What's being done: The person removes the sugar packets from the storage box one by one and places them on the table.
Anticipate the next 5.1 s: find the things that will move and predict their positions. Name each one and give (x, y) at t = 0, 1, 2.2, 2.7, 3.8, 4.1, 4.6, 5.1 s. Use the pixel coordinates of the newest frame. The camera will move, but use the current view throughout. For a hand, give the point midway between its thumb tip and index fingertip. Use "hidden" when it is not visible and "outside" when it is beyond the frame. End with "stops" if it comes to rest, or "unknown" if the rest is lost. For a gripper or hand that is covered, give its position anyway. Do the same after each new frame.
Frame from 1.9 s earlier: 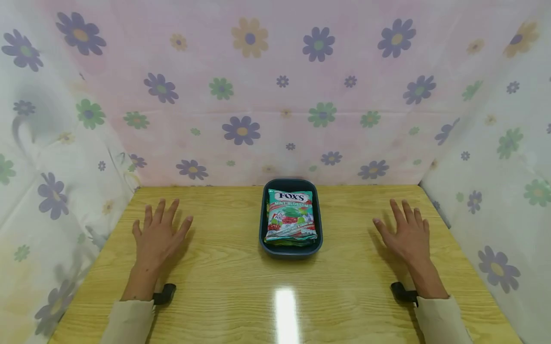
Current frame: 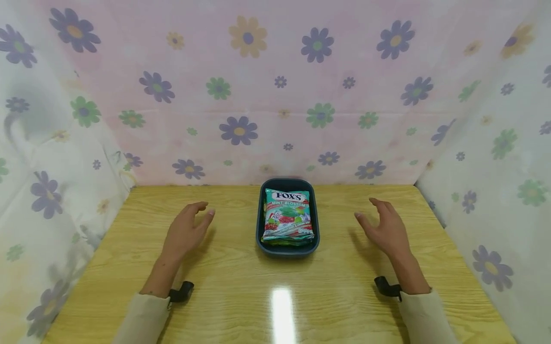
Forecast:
left hand: (206, 207) (237, 203) (255, 203) stops
right hand: (358, 206) (334, 197) (302, 196) (290, 202) (285, 205) (286, 204) (292, 202) (292, 198)

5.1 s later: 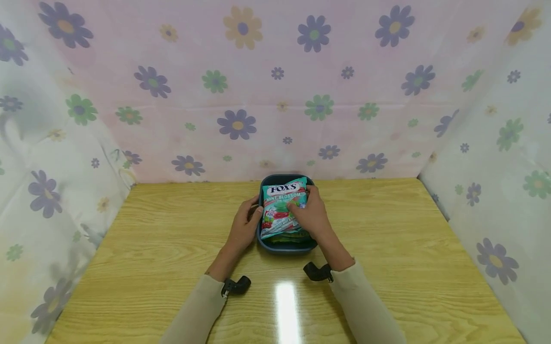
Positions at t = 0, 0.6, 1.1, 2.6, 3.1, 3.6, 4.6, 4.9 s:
teal Fox's candy packet: (284, 207) (293, 202) (305, 198) (343, 191) (344, 195) (339, 200) stops
right hand: (292, 194) (299, 188) (313, 184) (355, 177) (354, 182) (347, 187) stops

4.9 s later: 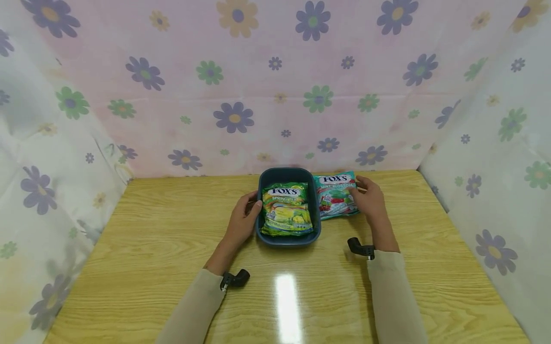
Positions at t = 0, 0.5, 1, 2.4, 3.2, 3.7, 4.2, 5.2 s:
right hand: (348, 182) (348, 176) (338, 173) (294, 187) (286, 194) (292, 190) (296, 188) (290, 194)

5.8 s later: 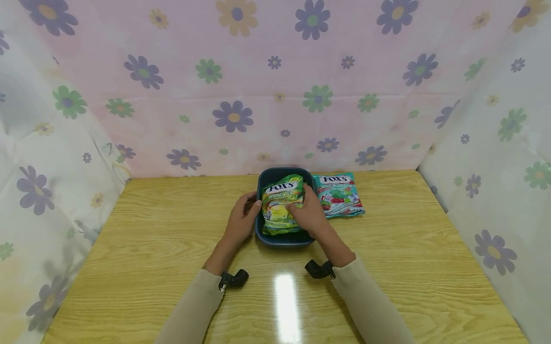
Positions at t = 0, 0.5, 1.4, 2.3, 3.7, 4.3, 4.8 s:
green Fox's candy packet: (284, 204) (286, 200) (293, 196) (317, 188) (348, 183) (358, 182) (367, 181)
right hand: (290, 194) (293, 192) (298, 188) (324, 177) (358, 173) (369, 173) (377, 171)

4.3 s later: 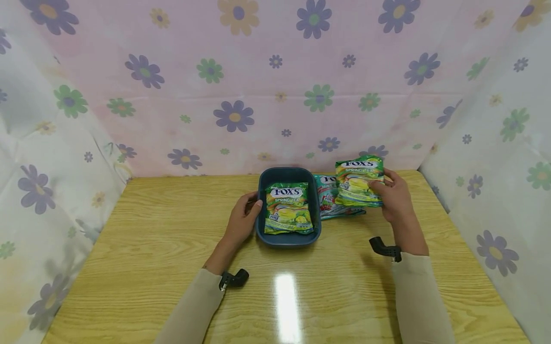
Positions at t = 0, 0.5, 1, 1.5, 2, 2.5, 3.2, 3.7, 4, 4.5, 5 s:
green Fox's candy packet: (359, 182) (368, 180) (376, 178) (383, 181) (387, 189) stops
right hand: (370, 173) (378, 171) (389, 173) (395, 177) (398, 184) (397, 187) (404, 180) (392, 171) (382, 168) (361, 166) (335, 170)

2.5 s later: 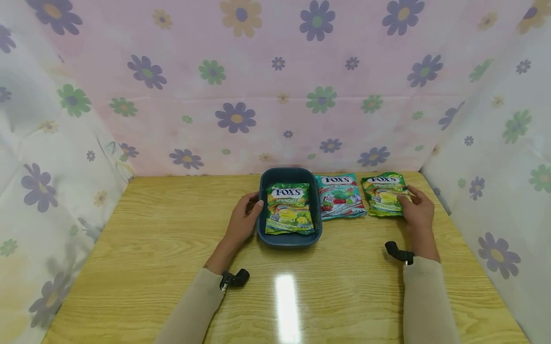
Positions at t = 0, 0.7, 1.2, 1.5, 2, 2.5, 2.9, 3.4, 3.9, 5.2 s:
right hand: (399, 189) (406, 182) (393, 173) (383, 170) (363, 168) (336, 172) (317, 180) (296, 191) (288, 194) (292, 193)

